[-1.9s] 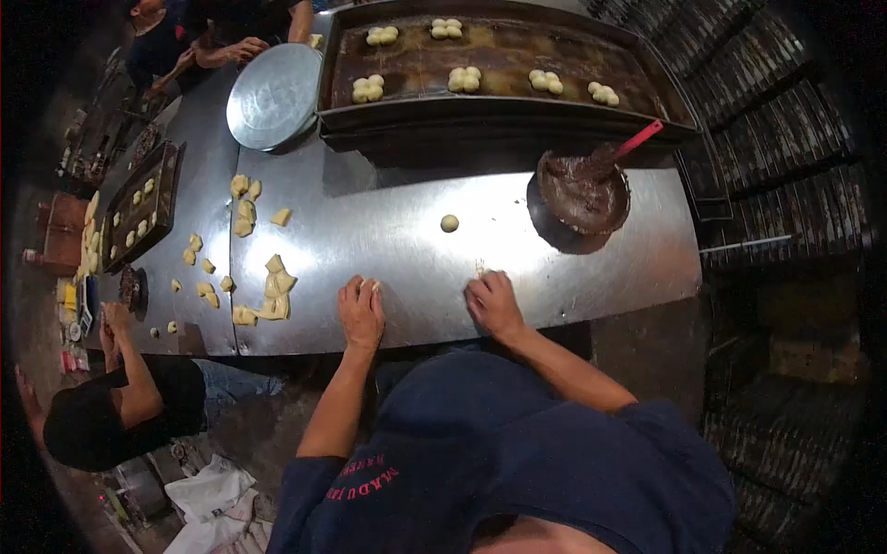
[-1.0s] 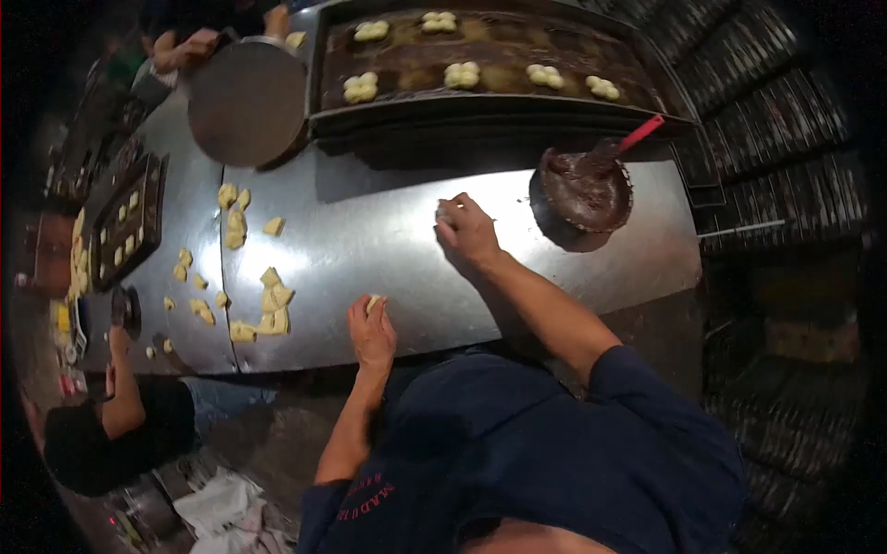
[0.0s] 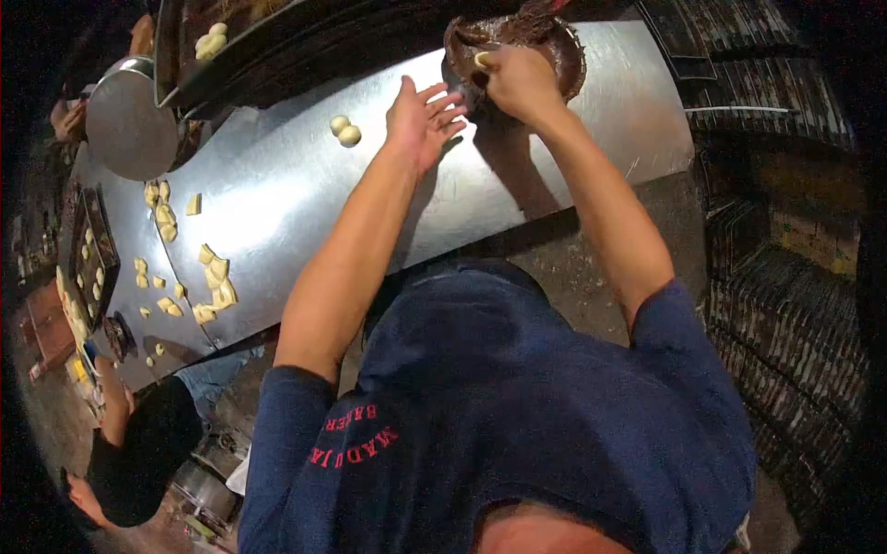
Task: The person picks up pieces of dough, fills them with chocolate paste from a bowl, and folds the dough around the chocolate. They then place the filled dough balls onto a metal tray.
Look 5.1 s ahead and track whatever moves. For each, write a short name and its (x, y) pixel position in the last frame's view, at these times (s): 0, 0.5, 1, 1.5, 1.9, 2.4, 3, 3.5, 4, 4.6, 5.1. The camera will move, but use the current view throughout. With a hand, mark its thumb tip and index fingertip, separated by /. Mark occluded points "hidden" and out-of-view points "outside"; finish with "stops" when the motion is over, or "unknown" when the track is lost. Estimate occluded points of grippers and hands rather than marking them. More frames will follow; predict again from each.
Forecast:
small dough piece: (482, 61) (423, 101) (359, 101) (333, 129) hidden hidden hidden (436, 187) (362, 121) (340, 124) (340, 124)
small dough piece: (206, 255) (206, 255) (206, 255) (206, 255) (224, 234) (258, 198) hidden hidden (318, 219) (453, 173) (479, 85)
left hand: (402, 76)/(447, 87) (372, 72)/(420, 86) (300, 130)/(318, 113) (274, 151)/(301, 134) (215, 246)/(201, 236) (259, 194)/(254, 179) (308, 220)/(303, 206) (306, 218)/(299, 205) (327, 220)/(315, 205) (387, 87)/(440, 112) (415, 76)/(450, 85)
right hand: (493, 74)/(482, 64) (433, 89)/(430, 96) (341, 128)/(350, 115) (316, 199)/(275, 193) (438, 187)/(428, 170) (387, 202)/(375, 190) (441, 183)/(436, 169) (413, 186)/(414, 178) (337, 127)/(342, 124) (452, 116)/(442, 139) (485, 70)/(469, 77)

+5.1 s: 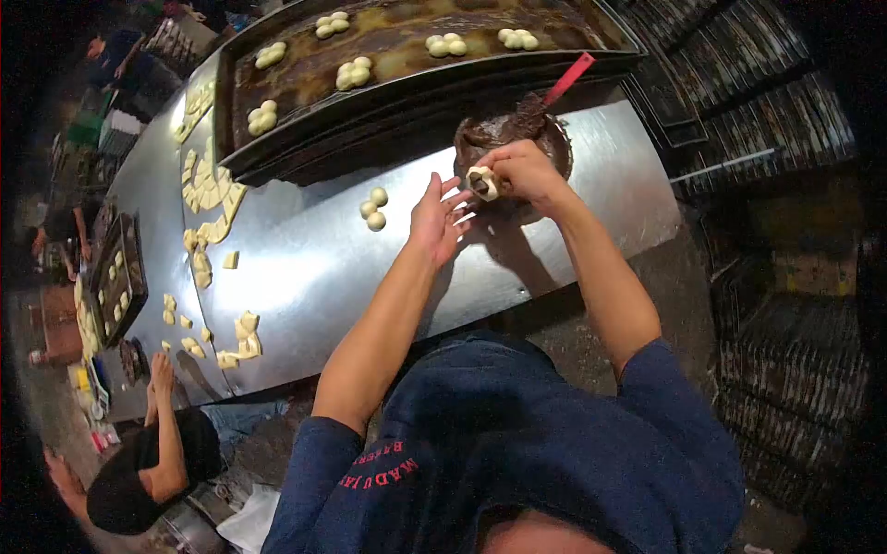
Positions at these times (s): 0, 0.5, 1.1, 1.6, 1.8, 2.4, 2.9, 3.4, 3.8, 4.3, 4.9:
round dough ball: (378, 197) (378, 197) (378, 197) (378, 197) (378, 197) (378, 197) (378, 197) (381, 193) (479, 97) (595, 15) (573, 29)
round dough ball: (376, 220) (376, 220) (376, 220) (376, 220) (376, 220) (376, 220) (376, 220) (377, 221) (472, 115) (590, 16) (568, 37)
small dough piece: (369, 209) (369, 209) (369, 209) (369, 209) (369, 209) (369, 209) (369, 209) (369, 209) (421, 150) (491, 84) (562, 30)
small dough piece: (481, 183) (376, 202) (364, 203) hidden hidden hidden hidden hidden hidden hidden (579, 36)
small dough piece: (230, 259) (230, 259) (230, 259) (230, 259) (230, 259) (273, 267) (321, 275) (324, 281) (358, 247) (352, 252) (327, 258)
left hand: (431, 173)/(461, 181) (359, 187)/(372, 181) (344, 214)/(367, 198) (366, 292)/(372, 275) (251, 267)/(237, 258) (257, 259)/(246, 254) (322, 279)/(311, 263) (323, 282)/(315, 271) (357, 252)/(352, 238) (355, 253)/(357, 236) (318, 254)/(315, 242)
right hand: (487, 169)/(474, 176) (397, 230)/(394, 198) (375, 223)/(365, 218) (457, 280)/(442, 263) (443, 272)/(433, 257) (406, 242)/(405, 237) (447, 270)/(447, 266) (373, 208)/(375, 187) (398, 252)/(390, 235) (583, 18)/(583, 10) (266, 221)/(254, 204)

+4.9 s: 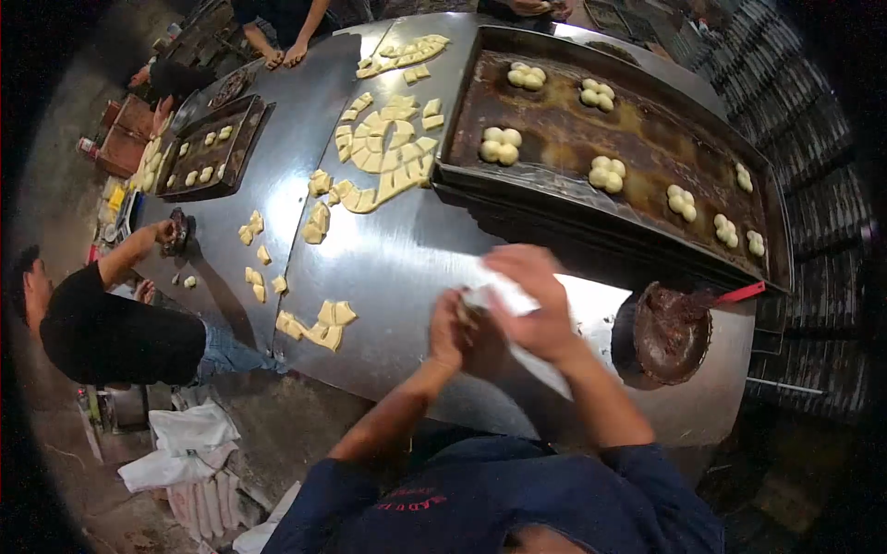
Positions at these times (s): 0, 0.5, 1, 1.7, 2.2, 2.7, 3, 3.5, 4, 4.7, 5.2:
small dough piece: (464, 312) hidden hidden (510, 391) (615, 408) (644, 339) (636, 348) (674, 375) (595, 378) hidden hidden
bunch of cut dough pieces: (402, 179) (402, 160) (414, 253) (467, 295) stops
short strip of cut dough: (359, 201) (359, 196) (384, 286) (408, 326) (408, 326) (408, 326) (408, 326) (408, 326) (408, 326) (401, 329) (403, 334)
left hand: (463, 307)/(463, 291) (362, 204)/(360, 187) (382, 294)/(388, 284) (513, 391)/(511, 375) (629, 325)/(628, 361) (611, 302)/(621, 317) (627, 318)/(635, 337) (663, 378)/(671, 355) (596, 378)/(609, 344) (381, 346)/(376, 329) (369, 364)/(373, 352)
right hand: (490, 292)/(492, 268) (379, 186)/(387, 154) (398, 291)/(402, 257) (566, 391)/(567, 380) (649, 378)/(624, 396) (658, 332)/(646, 327) (654, 350)/(657, 345) (655, 421)/(671, 420) (635, 436)/(645, 432) (555, 374)/(556, 364) (524, 364)/(521, 352)

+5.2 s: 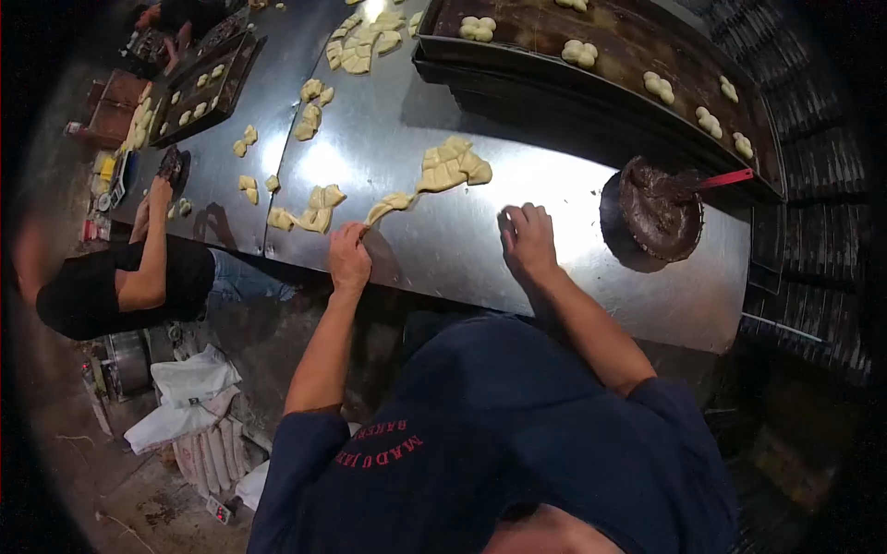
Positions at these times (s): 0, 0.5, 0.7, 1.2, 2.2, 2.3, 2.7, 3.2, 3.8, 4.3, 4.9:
small dough piece: hidden hidden hidden (532, 201) (521, 180) stops
small dough piece: (360, 231) (353, 256) (371, 249) (420, 234) (620, 218) (643, 195) (622, 191) (613, 166) (609, 171) hidden hidden
left hand: (356, 238)/(359, 225) (352, 254)/(351, 237) (435, 239)/(438, 221) (427, 240)/(427, 228) (580, 164)/(602, 201) (585, 165)/(600, 190) (600, 154)/(616, 177) (615, 151)/(611, 143) (613, 179)/(620, 169) (382, 215)/(378, 196) (419, 243)/(425, 231)
right hand: (511, 229)/(507, 214) (542, 215)/(542, 202) (520, 254)/(524, 240) (520, 199)/(525, 189) (639, 220)/(629, 211) (650, 193)/(646, 182) (657, 180)/(645, 174) (650, 196)/(661, 179) (625, 223)/(637, 203) (565, 261)/(568, 244) (542, 227)/(543, 218)

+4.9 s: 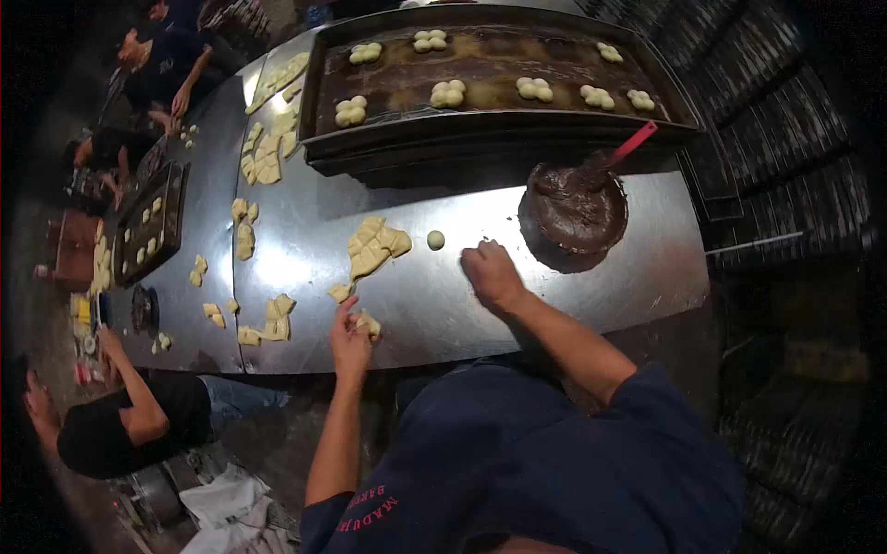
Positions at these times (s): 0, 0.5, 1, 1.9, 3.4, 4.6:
small dough piece: hidden hidden (472, 278) (433, 221) (440, 227) (440, 227)
small dough piece: (366, 325) (393, 305) (381, 298) (373, 303) (527, 225) (491, 267)
left hand: (366, 325)/(368, 313) (395, 310)/(390, 298) (385, 310)/(391, 292) (384, 315)/(381, 303) (499, 182)/(529, 206) (486, 253)/(499, 238)
right hand: (469, 271)/(466, 263) (486, 300)/(487, 292) (469, 284)/(471, 276) (429, 233)/(430, 215) (545, 208)/(530, 214) (522, 276)/(514, 258)

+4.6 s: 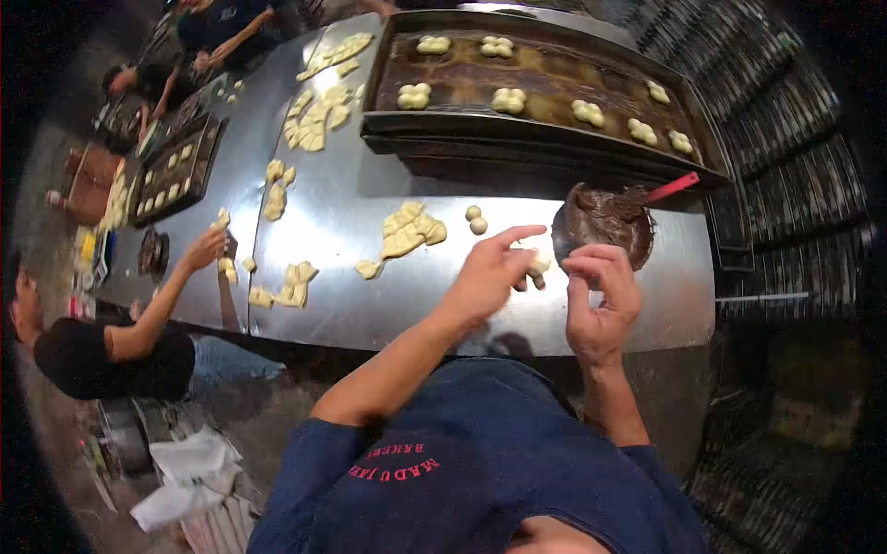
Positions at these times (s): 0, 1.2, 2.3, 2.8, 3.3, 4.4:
small dough piece: (536, 266) hidden (511, 298) (478, 221) hidden (493, 230)
small dough piece: hidden (409, 283) (406, 282) (391, 282) (436, 279) (588, 235)
left hand: (535, 251)/(546, 241) (417, 286)/(416, 272) (404, 288)/(403, 271) (400, 287)/(400, 273) (439, 280)/(433, 271) (548, 207)/(558, 225)
right hand: (568, 277)/(567, 258) (496, 295)/(496, 284) (508, 296)/(510, 292) (464, 225)/(470, 208) (481, 239)/(484, 227) (595, 228)/(585, 232)

